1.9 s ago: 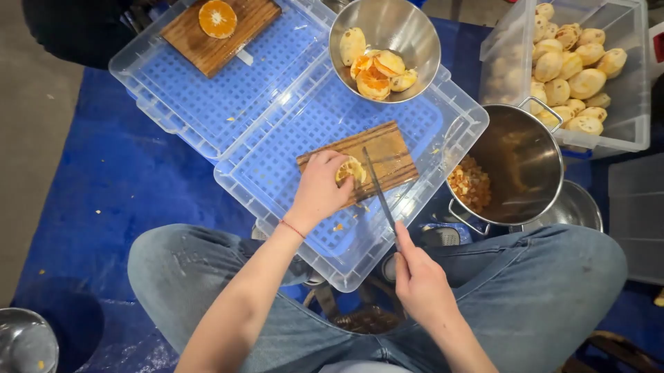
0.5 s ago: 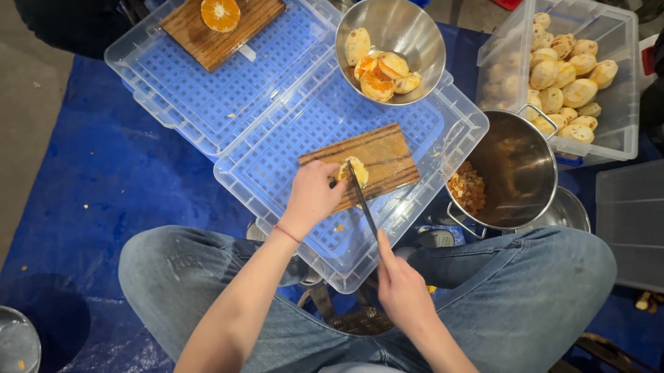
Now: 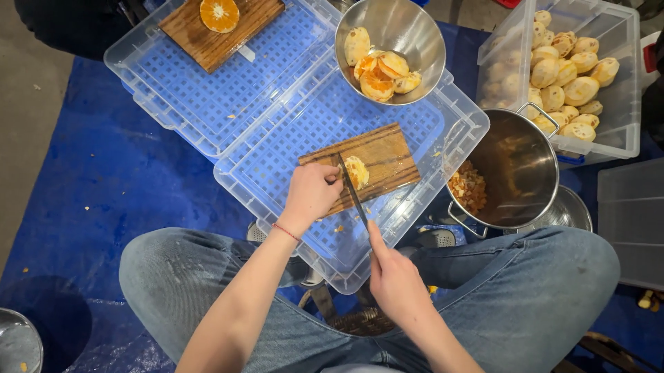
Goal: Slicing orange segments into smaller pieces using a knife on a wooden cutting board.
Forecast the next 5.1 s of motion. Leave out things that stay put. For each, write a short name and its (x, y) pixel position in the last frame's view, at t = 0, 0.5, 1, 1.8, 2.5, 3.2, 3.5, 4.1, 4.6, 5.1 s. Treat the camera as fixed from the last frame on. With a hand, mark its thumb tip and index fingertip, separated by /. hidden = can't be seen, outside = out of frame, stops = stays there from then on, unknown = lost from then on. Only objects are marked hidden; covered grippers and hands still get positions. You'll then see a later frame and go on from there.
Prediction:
kitchen knife with red handle: (362, 213) (409, 208) (398, 218) (381, 212) (377, 218) (367, 206) (396, 212) (388, 227) (452, 220) (577, 218)
pale peeled orange slice: (353, 172) (358, 175) (360, 174) (360, 175) (360, 176) (359, 177) (364, 172) (369, 173) (437, 158) hidden
left hand: (336, 182)/(331, 185) (373, 178)/(372, 167) (372, 192)/(348, 160) (359, 190)/(352, 166) (350, 191)/(345, 169) (351, 193)/(346, 176) (357, 185)/(353, 158) (386, 169)/(383, 154) (451, 145)/(452, 129) (476, 87)/(484, 73)
right hand: (373, 260)/(372, 223) (411, 258)/(419, 223) (406, 267)/(407, 230) (394, 260)/(392, 225) (389, 269)/(387, 235) (377, 248)/(376, 214) (404, 256)/(408, 226) (394, 252)/(391, 224) (458, 262)/(463, 229) (569, 263)/(585, 226)

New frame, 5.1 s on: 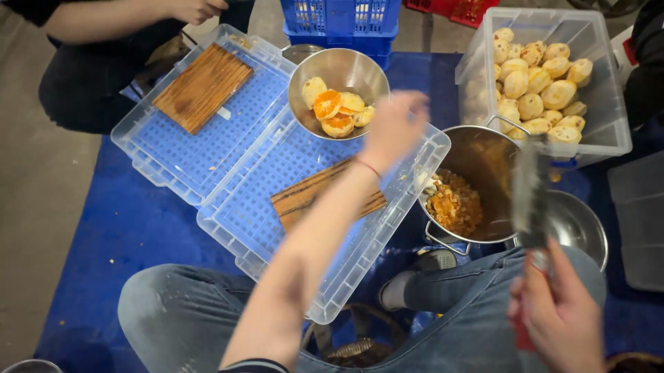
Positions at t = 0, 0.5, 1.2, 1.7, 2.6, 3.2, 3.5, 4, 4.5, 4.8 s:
kitchen knife with red handle: (532, 228) (477, 201) (412, 229) (355, 244) (338, 231) (342, 246) (334, 234) (344, 252) (394, 241) (388, 242)
pale peeled orange slice: (352, 103) (344, 140) (331, 202) (321, 205) (326, 203) (328, 206) (329, 208) (330, 207) (335, 199) (334, 195)
left hand: (420, 113)/(425, 100) (364, 119)/(366, 115) (319, 217)/(327, 185) (324, 217)/(315, 194) (319, 217)/(316, 197) (316, 219)/(314, 204) (318, 220)/(317, 208) (318, 218)/(317, 204) (345, 213)/(334, 178) (338, 209)/(341, 200)
right hand: (528, 274)/(543, 235) (476, 227)/(478, 205) (421, 273)/(424, 240) (374, 292)/(366, 256) (350, 271)/(348, 236) (356, 294)/(354, 257) (343, 277)/(344, 241) (354, 295)/(351, 258) (398, 289)/(403, 251) (394, 291)/(398, 253)

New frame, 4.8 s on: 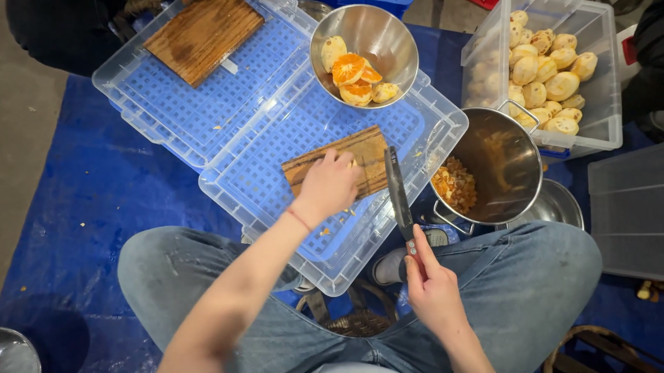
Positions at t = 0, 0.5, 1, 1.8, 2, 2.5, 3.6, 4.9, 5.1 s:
kitchen knife with red handle: (405, 219) (384, 227) (368, 219) (355, 212) (357, 222) (352, 219) (356, 213) (351, 221) (376, 226)
pale peeled orange slice: (348, 169) (340, 175) stops
left hand: (351, 184)/(354, 175) (346, 184)/(335, 165) (336, 193)/(330, 165) (335, 192)/(329, 166) (329, 194)/(325, 169) (332, 195)/(327, 170) (327, 194)/(320, 185) (322, 191)/(322, 180) (329, 183)/(322, 156)
right hand: (410, 267)/(415, 229) (398, 275)/(396, 239) (379, 270)/(379, 235) (365, 258)/(366, 224) (368, 274)/(370, 239) (364, 273)/(364, 236) (368, 264)/(367, 232) (366, 266)/(363, 231) (383, 269)/(386, 233)

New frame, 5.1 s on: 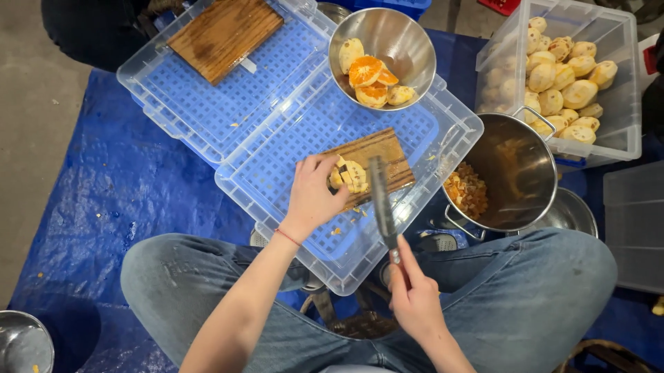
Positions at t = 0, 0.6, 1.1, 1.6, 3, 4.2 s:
kitchen knife with red handle: (388, 230) (378, 223) (402, 219) (597, 244) (369, 219) (351, 203)
pale peeled orange slice: (350, 176) (357, 177) (386, 166) hidden hidden hidden
peeled orange slice with bright flesh: (364, 70) (364, 70) (364, 70) (364, 70) (342, 182) (342, 179)
left hand: (343, 185)/(337, 158) (372, 166)/(366, 154) (401, 155)/(396, 143) (484, 110)/(492, 97) (338, 198)/(330, 161) (336, 193)/(327, 168)
right hand: (393, 273)/(398, 237) (382, 255)/(380, 225) (405, 254)/(410, 222) (581, 292)/(607, 255) (383, 269)/(380, 236) (364, 243)/(361, 210)

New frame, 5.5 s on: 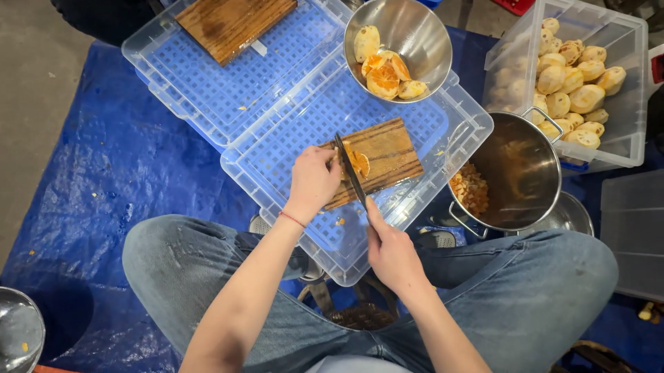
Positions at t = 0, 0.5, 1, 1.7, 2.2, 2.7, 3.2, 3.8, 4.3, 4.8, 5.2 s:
kitchen knife with red handle: (360, 193) (364, 199) (363, 210) (359, 206) (353, 191) (403, 216) (394, 218) (390, 215) (385, 211) stops
left hand: (336, 161)/(336, 154) (332, 159)/(332, 154) (332, 174)/(332, 154) (331, 171)/(331, 160) (333, 171)/(330, 157) (373, 181)/(357, 137) (350, 182)/(342, 145) (363, 184)/(346, 156) (354, 187)/(341, 155) (351, 187)/(346, 167) (354, 185)/(340, 147)
right hand: (373, 230)/(369, 197) (379, 239)/(374, 203) (378, 256)/(374, 223) (376, 252)/(370, 219) (368, 229)/(363, 196) (408, 261)/(414, 226) (402, 266)/(406, 230) (397, 264)/(398, 227) (394, 261)/(395, 225) stops

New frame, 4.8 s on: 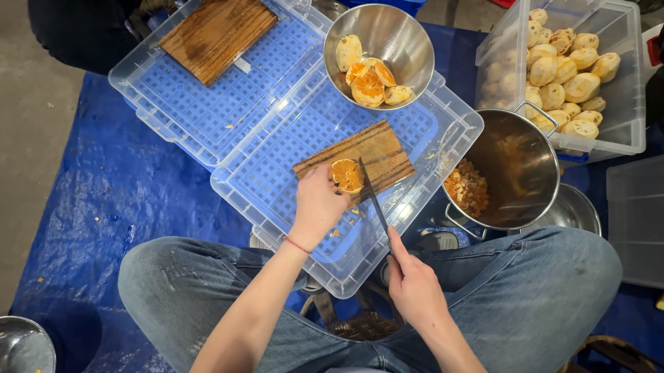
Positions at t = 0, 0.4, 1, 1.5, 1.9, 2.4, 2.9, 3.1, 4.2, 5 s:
kitchen knife with red handle: (381, 217) (381, 215) (370, 206) (363, 194) (370, 209) (371, 211) (355, 204) (362, 214) (396, 206) (371, 214)
left hand: (343, 194)/(337, 174) (347, 192)/(331, 155) (352, 188)/(341, 163) (350, 187)/(341, 165) (349, 187)/(341, 167) (338, 192)/(331, 165) (338, 189)/(330, 170) (340, 188)/(331, 168) (359, 181)/(352, 145) (358, 149)/(354, 136)
right hand: (391, 266)/(390, 229) (392, 263)/(391, 228) (385, 254)/(381, 220) (378, 235)/(373, 201) (384, 252)/(378, 217) (389, 261)/(383, 225) (375, 245)/(364, 209) (381, 256)/(372, 220) (403, 237)/(401, 209) (373, 236)/(373, 206)

